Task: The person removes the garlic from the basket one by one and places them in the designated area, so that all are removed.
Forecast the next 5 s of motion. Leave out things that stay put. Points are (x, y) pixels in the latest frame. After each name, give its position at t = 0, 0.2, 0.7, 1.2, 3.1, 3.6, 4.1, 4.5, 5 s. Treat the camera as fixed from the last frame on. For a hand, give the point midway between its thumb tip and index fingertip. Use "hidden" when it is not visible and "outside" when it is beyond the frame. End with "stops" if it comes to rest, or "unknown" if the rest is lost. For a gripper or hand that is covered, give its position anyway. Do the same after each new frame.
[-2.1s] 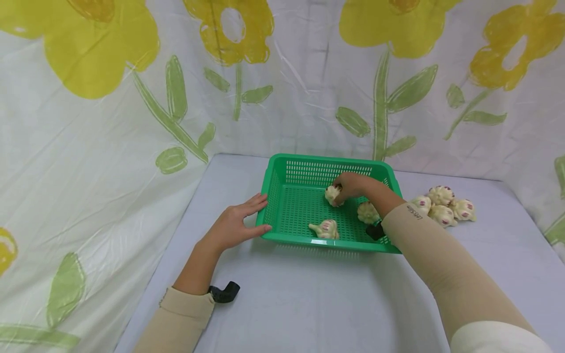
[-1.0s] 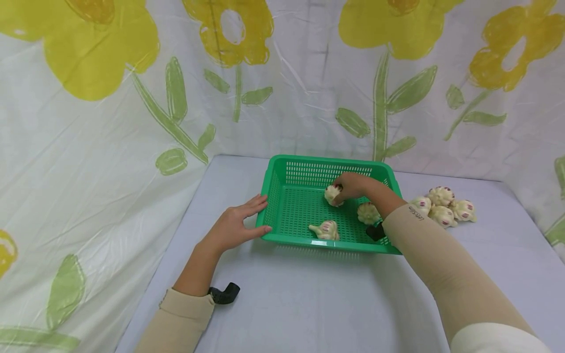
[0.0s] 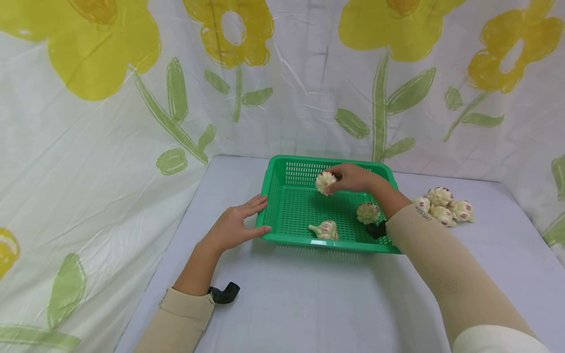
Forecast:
white garlic bulb with purple marks: (326, 182) (329, 176) (360, 158) (411, 153) (475, 226) (469, 229) stops
right hand: (320, 182) (322, 176) (353, 159) (404, 152) (477, 222) (469, 226) stops

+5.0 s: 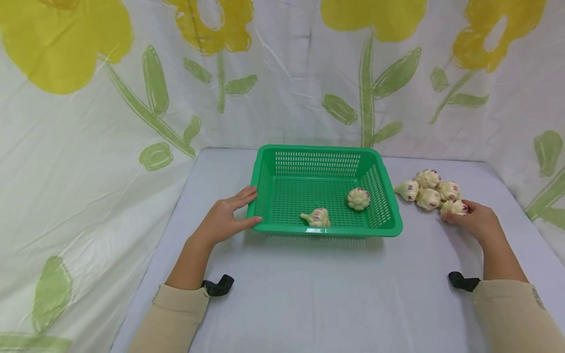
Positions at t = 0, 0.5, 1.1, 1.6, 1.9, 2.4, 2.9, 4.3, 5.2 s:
right hand: (453, 207) (452, 206) (461, 168) (396, 139) (351, 160) (316, 194) (313, 212) (312, 224) (311, 223)

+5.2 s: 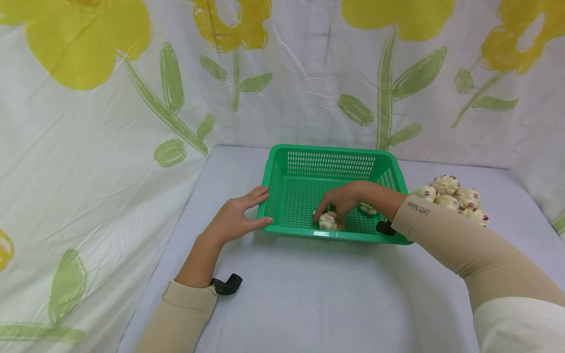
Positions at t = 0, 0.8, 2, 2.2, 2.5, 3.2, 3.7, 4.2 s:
white garlic bulb with purple marks: (328, 222) (326, 220) (332, 196) (339, 186) (358, 174) (422, 162) (459, 187) (459, 214)
right hand: (322, 226) (320, 222) (324, 195) (332, 186) (351, 173) (416, 161) (452, 184) (458, 213)

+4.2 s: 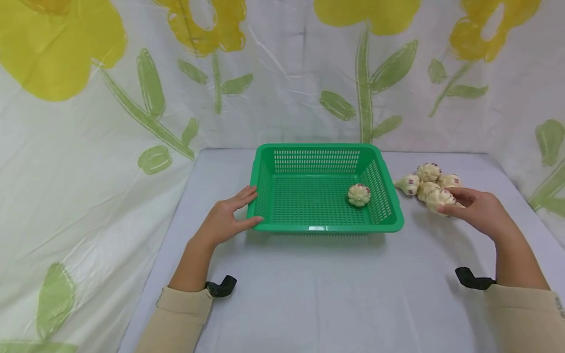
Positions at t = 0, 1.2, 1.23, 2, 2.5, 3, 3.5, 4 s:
white garlic bulb with purple marks: (440, 200) (426, 209) (426, 209) (425, 209) (424, 209) (424, 209) (424, 209) hidden
right hand: (440, 199) (428, 208) (427, 208) (427, 208) (428, 207) (428, 174) (376, 155) (337, 166)

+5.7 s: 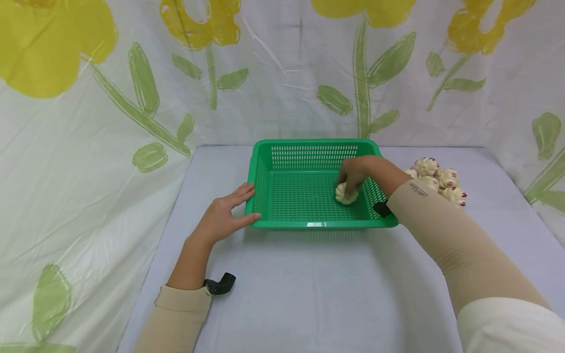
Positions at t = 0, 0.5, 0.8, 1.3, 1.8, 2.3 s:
white garlic bulb with purple marks: (346, 193) (335, 194) (334, 196) (330, 194) (327, 188) (333, 171)
right hand: (337, 192) (328, 193) (327, 195) (325, 194) (322, 189) (327, 173)

